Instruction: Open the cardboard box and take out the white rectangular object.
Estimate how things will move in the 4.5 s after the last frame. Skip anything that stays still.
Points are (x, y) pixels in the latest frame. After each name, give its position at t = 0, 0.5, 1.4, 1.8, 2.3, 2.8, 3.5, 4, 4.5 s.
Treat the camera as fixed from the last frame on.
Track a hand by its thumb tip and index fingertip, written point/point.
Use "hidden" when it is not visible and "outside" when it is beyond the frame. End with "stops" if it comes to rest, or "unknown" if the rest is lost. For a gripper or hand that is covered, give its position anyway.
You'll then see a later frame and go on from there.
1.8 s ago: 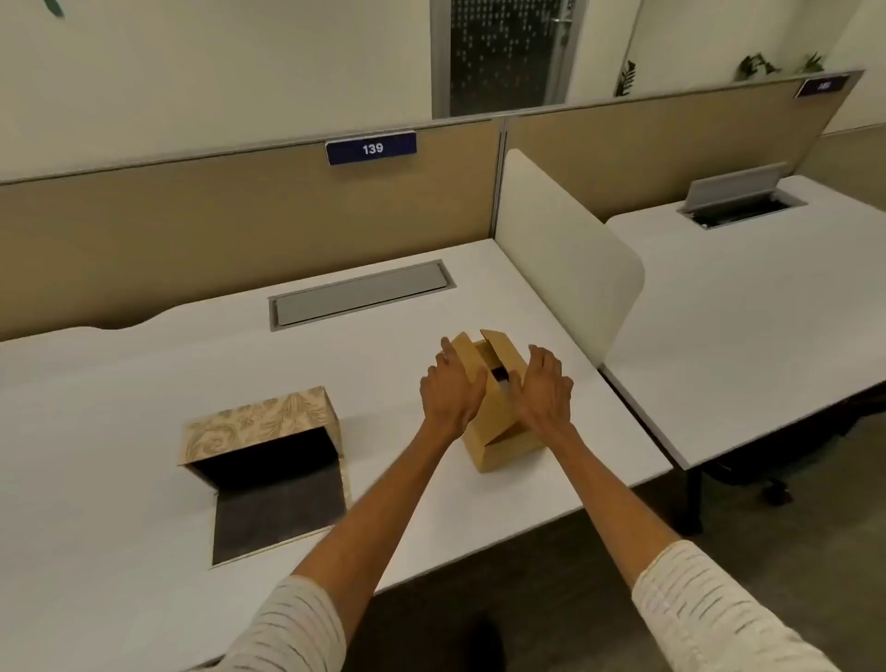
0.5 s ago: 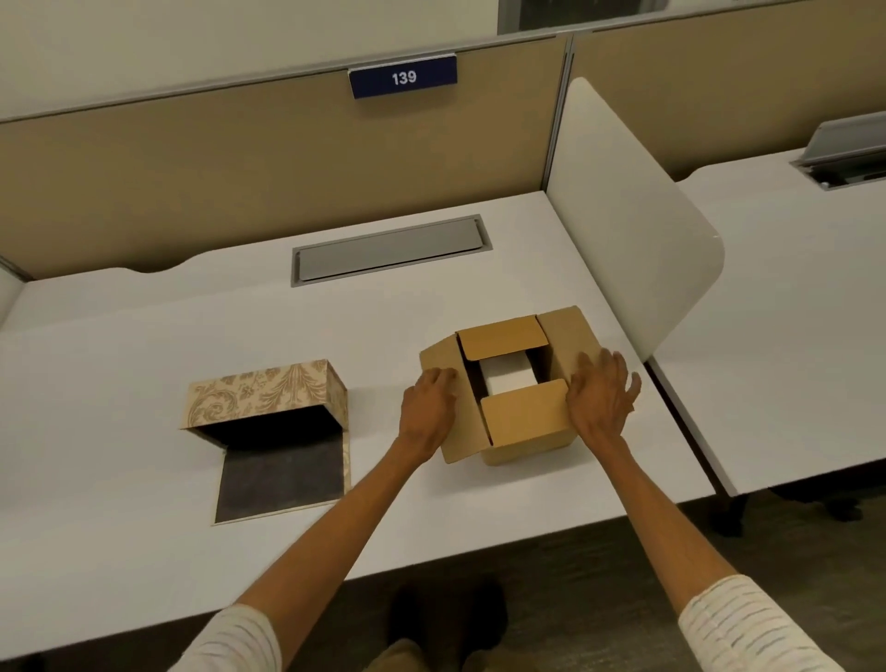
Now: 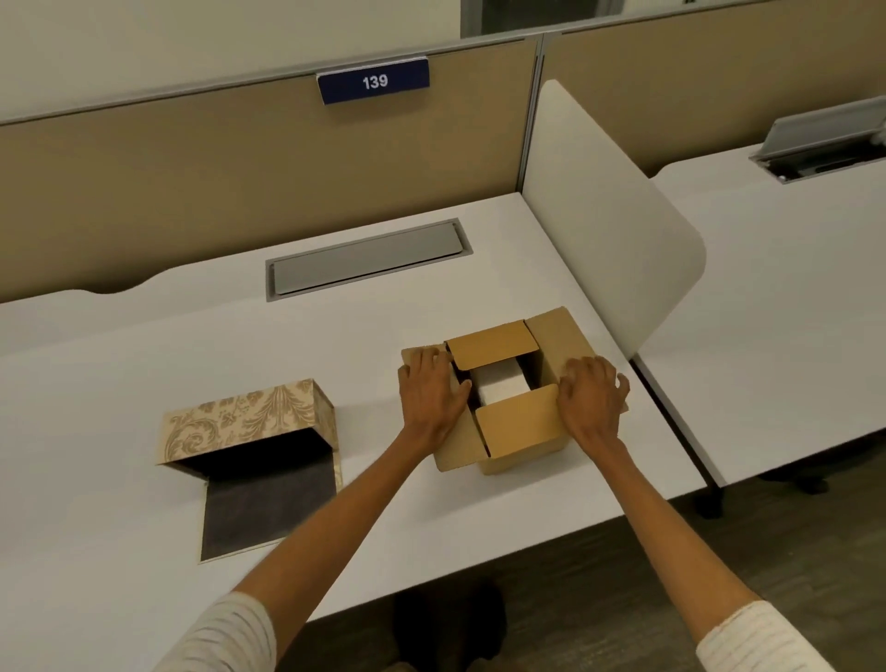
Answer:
white rectangular tissue stack: (501, 382) (501, 382) (501, 382) (501, 382) (507, 387) (506, 388) (506, 386) (509, 375) (472, 382)
left hand: (466, 380)/(449, 364) (479, 338)/(475, 329) (465, 332)/(470, 328) (460, 339)/(477, 308) (520, 363)/(471, 344) (512, 368)/(491, 381) (509, 355)/(493, 374) (505, 331)/(502, 343) (436, 324)/(431, 327)
right hand: (572, 380)/(570, 370) (529, 383)/(527, 392) (542, 473)/(536, 441) (556, 462)/(541, 424) (498, 404)/(521, 414) (496, 403)/(513, 408) (491, 393)/(501, 399) (490, 378)/(500, 387) (460, 382)/(476, 377)

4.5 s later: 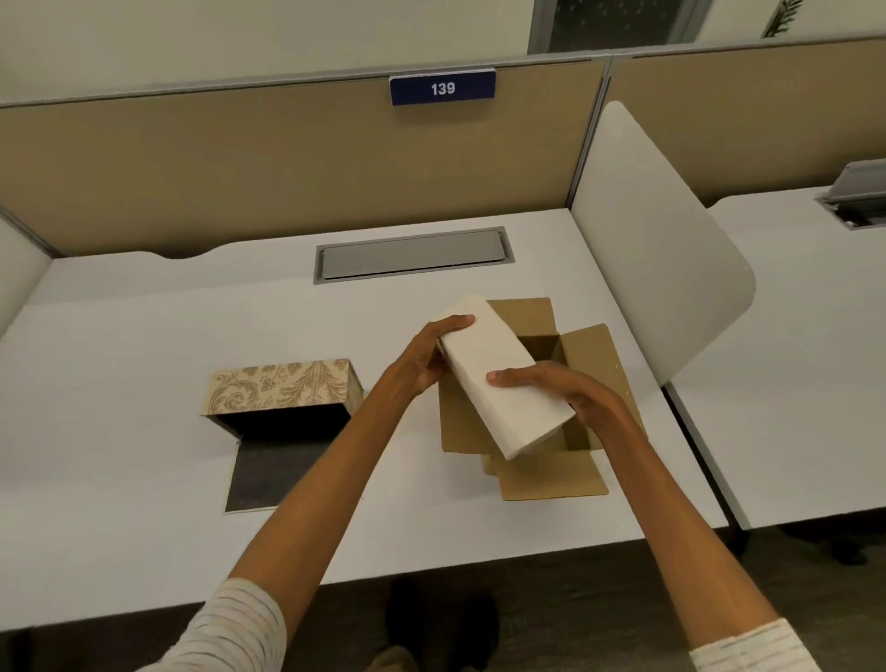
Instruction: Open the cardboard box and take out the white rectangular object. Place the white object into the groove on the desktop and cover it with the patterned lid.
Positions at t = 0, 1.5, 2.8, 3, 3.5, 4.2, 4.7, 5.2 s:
white rectangular tissue stack: (503, 377) (242, 446) (277, 443) (280, 442) (287, 442) stops
left hand: (474, 320)/(468, 323) (210, 436)/(221, 432) (233, 429)/(227, 436) (229, 426)/(220, 437) (236, 428)/(212, 430) (219, 393)/(193, 368) (256, 387)/(250, 358) (257, 399)/(245, 367)
right hand: (490, 377)/(506, 377) (300, 419)/(344, 423) (326, 420)/(346, 423) (332, 420)/(350, 423) (334, 416)/(367, 414) (315, 387)/(342, 360) (278, 389)/(302, 353) (274, 400)/(301, 363)

